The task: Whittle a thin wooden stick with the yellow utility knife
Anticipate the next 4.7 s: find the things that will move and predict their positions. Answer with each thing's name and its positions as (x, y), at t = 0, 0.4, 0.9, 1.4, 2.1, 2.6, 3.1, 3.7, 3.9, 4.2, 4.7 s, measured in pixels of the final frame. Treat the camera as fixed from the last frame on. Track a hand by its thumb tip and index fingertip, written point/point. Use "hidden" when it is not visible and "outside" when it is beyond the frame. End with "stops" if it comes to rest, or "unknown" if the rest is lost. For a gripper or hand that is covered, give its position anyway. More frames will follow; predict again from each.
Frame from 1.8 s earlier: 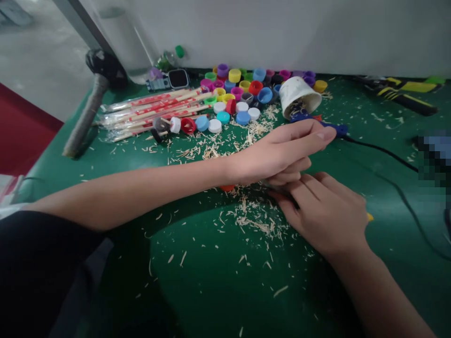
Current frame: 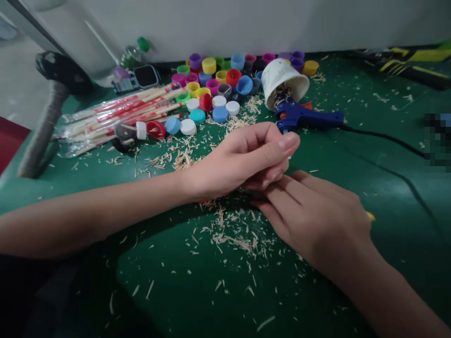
yellow utility knife: (300, 204) (291, 206) (296, 209) (291, 205) (290, 209) (294, 207) (293, 211) (289, 201) (293, 207) (290, 208) (291, 200)
left hand: (297, 136)/(270, 163) (289, 135)/(270, 159) (284, 134)/(269, 159) (284, 137)/(276, 167) (283, 135)/(279, 168) (282, 137)/(280, 161) (278, 137)/(282, 164) (284, 135)/(282, 166) (283, 134)/(281, 163) (282, 139)/(285, 165) (283, 137)/(283, 168)
right hand: (262, 197)/(263, 196) (266, 199)/(282, 213) (266, 200)/(281, 213) (266, 198)/(270, 198) (267, 198)/(275, 206) (268, 200)/(281, 210) (268, 203)/(285, 215) (267, 196)/(276, 197) (273, 200)/(282, 207) (273, 201)/(282, 211) (267, 195)/(272, 192)

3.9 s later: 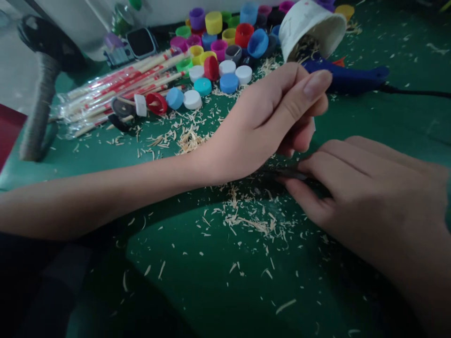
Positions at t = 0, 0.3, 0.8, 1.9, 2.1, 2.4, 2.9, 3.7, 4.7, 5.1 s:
yellow utility knife: (323, 183) (318, 184) (317, 176) (327, 191) (337, 182) (329, 182) (328, 183) (323, 176) (342, 172) (338, 167)
thin wooden stick: hidden hidden hidden hidden hidden (263, 159) hidden hidden (284, 140) (282, 140)
left hand: (329, 70)/(318, 119) (324, 80)/(324, 121) (327, 77)/(321, 125) (323, 85)/(327, 125) (327, 77)/(322, 117) (332, 75)/(311, 111) (325, 86)/(309, 112) (330, 87)/(307, 113) (336, 99)/(306, 106) (333, 96)/(306, 105)
right hand: (296, 176)/(307, 184) (297, 177)/(307, 188) (287, 172)/(293, 169) (298, 178)/(312, 187) (300, 175)/(315, 178) (297, 176)/(305, 174) (296, 176)/(310, 180) (297, 168)/(306, 173) (298, 167)/(299, 171) (294, 165)/(299, 171)

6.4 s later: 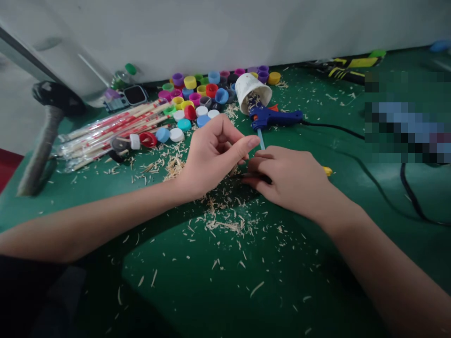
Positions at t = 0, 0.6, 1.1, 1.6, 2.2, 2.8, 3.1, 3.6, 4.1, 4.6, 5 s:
yellow utility knife: (276, 174) (281, 178) (277, 177) (278, 179) (272, 174) (288, 179) (279, 178) (278, 179) (272, 182) (280, 179) (280, 179)
left hand: (262, 140)/(242, 148) (257, 139)/(233, 144) (258, 140)/(237, 146) (255, 139)/(242, 148) (252, 138)/(238, 149) (257, 143)/(244, 153) (253, 140)/(246, 149) (253, 142)/(246, 150) (254, 150)/(252, 156) (254, 141)/(251, 148) (254, 139)/(248, 150)
right hand: (247, 176)/(254, 176) (255, 176)/(264, 179) (250, 177)/(258, 180) (250, 179)/(258, 180) (249, 176)/(253, 178) (260, 179)/(270, 181) (252, 178)/(260, 181) (252, 177)/(257, 179) (247, 182)/(252, 182) (256, 176)/(265, 179) (256, 174)/(265, 178)

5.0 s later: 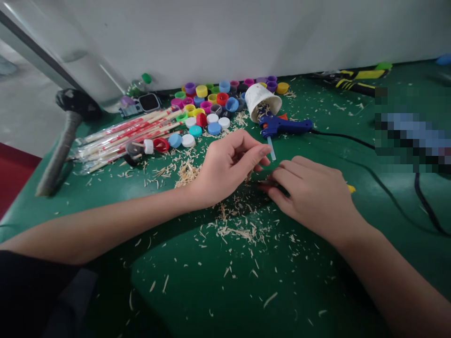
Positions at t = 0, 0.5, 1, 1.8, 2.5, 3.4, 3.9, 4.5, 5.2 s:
right hand: (268, 182)/(277, 186) (262, 184)/(269, 185) (272, 184)/(282, 187) (261, 185)/(267, 183) (272, 185)/(279, 186) (275, 183)/(286, 186) (268, 187)/(275, 188) (258, 184)/(259, 183) (271, 186)/(276, 188)

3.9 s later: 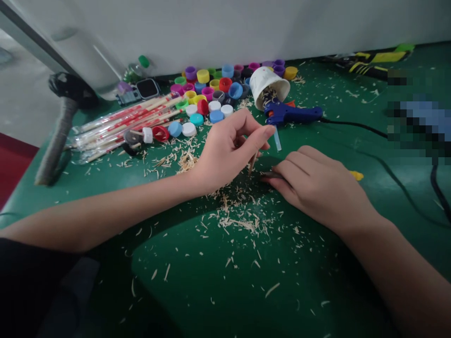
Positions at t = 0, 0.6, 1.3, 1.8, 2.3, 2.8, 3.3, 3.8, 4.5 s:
yellow utility knife: (302, 175) (294, 174) (306, 175) (301, 176) (296, 174) (289, 175) (299, 175) (290, 176) (299, 174)
left hand: (277, 129)/(261, 143) (286, 135)/(265, 148) (274, 127)/(266, 141) (273, 128)/(265, 143) (284, 136)/(270, 150) (278, 135)/(268, 148) (274, 131)/(261, 145) (279, 136)/(264, 150) (269, 127)/(256, 141)
right hand: (272, 177)/(279, 178) (262, 174)/(263, 174) (275, 177)/(281, 178) (274, 174)/(279, 178) (268, 172)/(271, 175) (259, 174)/(263, 176) (275, 173)/(279, 175) (260, 174)/(263, 175) (272, 174)/(279, 177)

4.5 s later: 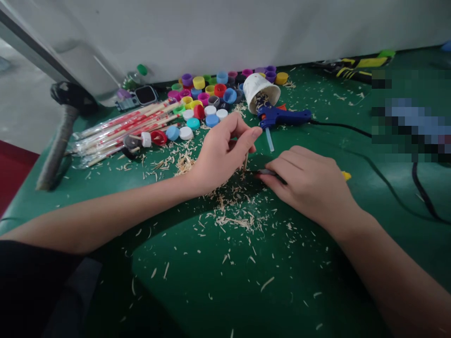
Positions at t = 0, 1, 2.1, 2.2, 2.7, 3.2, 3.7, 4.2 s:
yellow utility knife: (290, 174) (276, 174) (305, 172) (304, 172) (291, 173) (284, 173) (296, 174) (290, 172)
left hand: (260, 130)/(248, 144) (271, 143)/(256, 154) (264, 133)/(255, 147) (265, 135)/(256, 147) (265, 137)/(253, 150) (269, 141)/(255, 153) stops
right hand: (265, 174)/(272, 177) (251, 174)/(247, 169) (279, 169)/(285, 172) (279, 169)/(286, 172) (269, 171)/(273, 176) (257, 173)/(255, 168) (271, 174)/(278, 175) (266, 171)/(271, 175)

